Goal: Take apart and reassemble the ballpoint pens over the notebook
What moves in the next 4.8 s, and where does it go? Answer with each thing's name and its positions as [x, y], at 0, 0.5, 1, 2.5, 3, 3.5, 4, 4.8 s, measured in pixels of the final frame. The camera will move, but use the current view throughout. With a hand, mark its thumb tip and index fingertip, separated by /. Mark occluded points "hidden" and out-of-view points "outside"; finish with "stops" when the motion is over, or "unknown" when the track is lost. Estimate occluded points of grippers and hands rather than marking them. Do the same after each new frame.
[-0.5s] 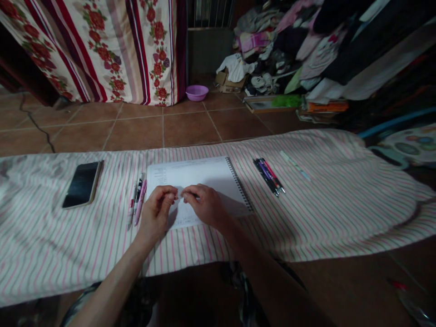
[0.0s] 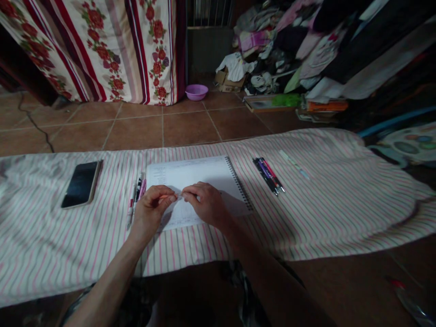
black and rose-gold ballpoint pen: [179, 194] [180, 197] [179, 194] [179, 194] [177, 194] [173, 187] [171, 181] [180, 180]
left hand: [175, 198]/[174, 196] [173, 199]/[178, 198] [173, 197]/[175, 194] [176, 197]/[175, 194] [171, 194]/[171, 182] [169, 189]/[165, 183] [171, 184]/[171, 181] [182, 184]/[185, 179]
right hand: [184, 195]/[182, 197] [184, 197]/[180, 202] [184, 194]/[180, 197] [184, 193]/[179, 199] [180, 192]/[175, 196] [177, 192]/[174, 191] [174, 190]/[172, 189] [181, 191]/[182, 181]

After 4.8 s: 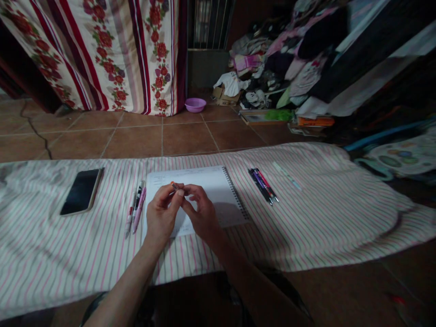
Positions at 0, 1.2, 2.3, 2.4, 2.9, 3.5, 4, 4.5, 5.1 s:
black and rose-gold ballpoint pen: [180, 188] [198, 201] [191, 201] [190, 201] [188, 202] [188, 204] [184, 207] [187, 211] [185, 212]
left hand: [182, 192]/[184, 187] [204, 208]/[206, 197] [190, 207]/[194, 198] [191, 207]/[194, 198] [188, 208]/[192, 201] [191, 211]/[193, 202] [190, 209]/[190, 206] [189, 216]/[191, 209] [189, 218]/[191, 217]
right hand: [181, 199]/[182, 190] [201, 193]/[198, 188] [192, 195]/[195, 192] [192, 195]/[194, 194] [196, 198]/[191, 193] [191, 198]/[196, 201] [194, 205]/[189, 195] [191, 206]/[195, 211] [189, 211]/[190, 212]

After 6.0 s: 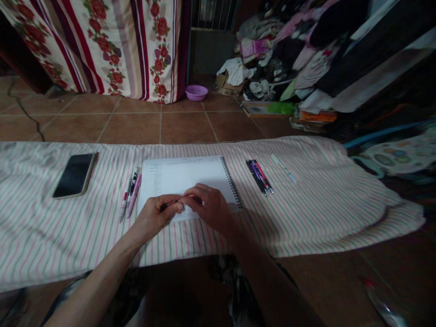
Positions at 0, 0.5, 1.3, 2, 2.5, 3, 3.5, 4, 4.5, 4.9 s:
left hand: [183, 204]/[186, 204] [182, 204]/[184, 206] [184, 204]/[186, 207] [184, 204]/[186, 206] [183, 202]/[182, 214] [183, 201]/[182, 209] [184, 203]/[183, 211] [183, 201]/[182, 211] [183, 200]/[181, 213] [184, 200]/[180, 200]
right hand: [182, 199]/[184, 201] [185, 199]/[183, 198] [184, 199]/[186, 201] [183, 198]/[186, 201] [186, 200]/[183, 200] [183, 201]/[181, 191] [181, 196]/[186, 202] [183, 196]/[182, 194] [183, 197]/[180, 186] [181, 194]/[184, 195]

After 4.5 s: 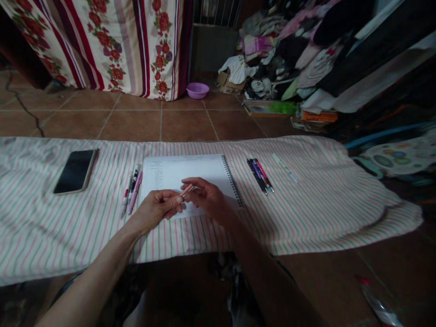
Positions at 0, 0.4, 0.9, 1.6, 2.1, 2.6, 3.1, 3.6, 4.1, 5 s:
black and rose-gold ballpoint pen: [181, 194] [182, 195] [181, 198] [182, 193] [184, 182] [175, 186] [174, 184] [173, 185] stops
left hand: [184, 197]/[183, 210] [185, 198]/[182, 198] [182, 199]/[184, 197] [182, 196]/[176, 189] [179, 197]/[179, 205] [170, 186]/[167, 187] [168, 186]/[167, 186] [168, 185]/[166, 187] [164, 184]/[162, 184] [169, 185]/[167, 183]
right hand: [185, 195]/[182, 184] [182, 192]/[185, 193] [184, 191]/[185, 192] [183, 192]/[182, 189] [192, 178]/[193, 177] [181, 182]/[180, 179] [189, 172]/[180, 175] [191, 172]/[183, 174] [186, 178]/[186, 173] [188, 177]/[188, 178]

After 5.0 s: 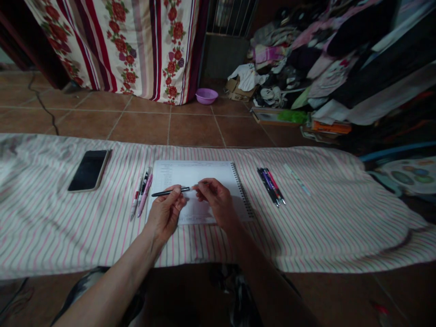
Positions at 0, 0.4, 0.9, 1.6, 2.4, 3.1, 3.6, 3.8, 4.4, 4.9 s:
right hand: [199, 184]/[199, 185] [200, 183]/[200, 185] [197, 188]/[196, 185] [199, 185]/[196, 188] [195, 190]/[195, 205] [196, 188]/[195, 192] [192, 187]/[195, 198] [194, 185]/[194, 198] [196, 185]/[193, 190] [192, 187]/[192, 189]

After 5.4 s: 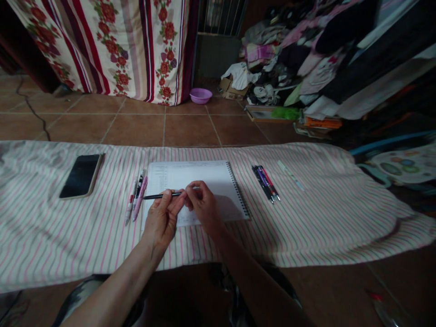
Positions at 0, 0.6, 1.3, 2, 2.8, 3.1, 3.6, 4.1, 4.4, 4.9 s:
black and rose-gold ballpoint pen: [174, 193] [173, 192] [173, 192] [172, 192] [172, 192] [173, 193] [173, 192] [168, 189] [167, 190] [189, 200]
left hand: [170, 193]/[171, 193] [167, 192]/[170, 190] [167, 192]/[169, 191] [166, 192]/[168, 192] [166, 192]/[168, 192] [167, 192]/[170, 192] [168, 192]/[170, 190] [174, 188]/[178, 189] [172, 190]/[176, 192] [192, 206]/[194, 215]
right hand: [187, 186]/[188, 190] [188, 188]/[187, 190] [188, 190]/[187, 185] [184, 193]/[187, 191] [187, 192]/[186, 186] [188, 190]/[185, 194] [186, 191]/[188, 193] [180, 194]/[186, 196] [172, 206]/[179, 203] [192, 188]/[184, 188]

